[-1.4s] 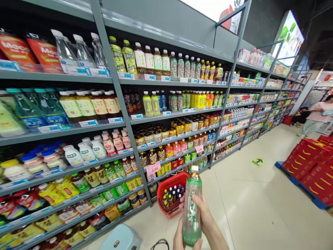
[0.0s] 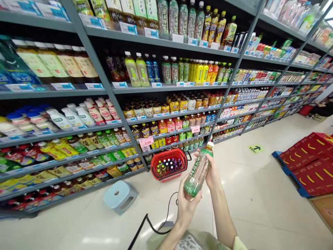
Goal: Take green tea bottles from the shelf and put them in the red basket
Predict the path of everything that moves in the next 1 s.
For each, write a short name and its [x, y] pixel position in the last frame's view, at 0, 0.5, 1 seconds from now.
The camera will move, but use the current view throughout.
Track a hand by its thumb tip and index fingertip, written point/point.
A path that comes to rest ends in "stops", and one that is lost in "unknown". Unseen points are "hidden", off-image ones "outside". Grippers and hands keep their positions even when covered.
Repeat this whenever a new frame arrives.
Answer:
green-label tea bottle with white cap: [198, 172] [205, 166] [198, 134]
left hand: [199, 191]/[191, 177] [197, 184]/[199, 170] [196, 142]/[192, 134]
right hand: [206, 155]/[199, 151] [204, 157]/[209, 152] [194, 130]/[203, 129]

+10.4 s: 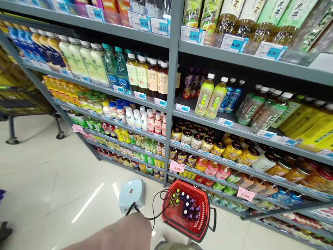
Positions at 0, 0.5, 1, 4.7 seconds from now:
green-label tea bottle with white cap: hidden hidden [229, 187] [254, 106]

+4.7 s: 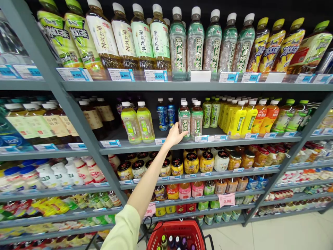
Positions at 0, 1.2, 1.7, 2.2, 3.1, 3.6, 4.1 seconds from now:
left hand: [187, 132]/[182, 124] [235, 191]/[240, 189] outside outside outside outside outside

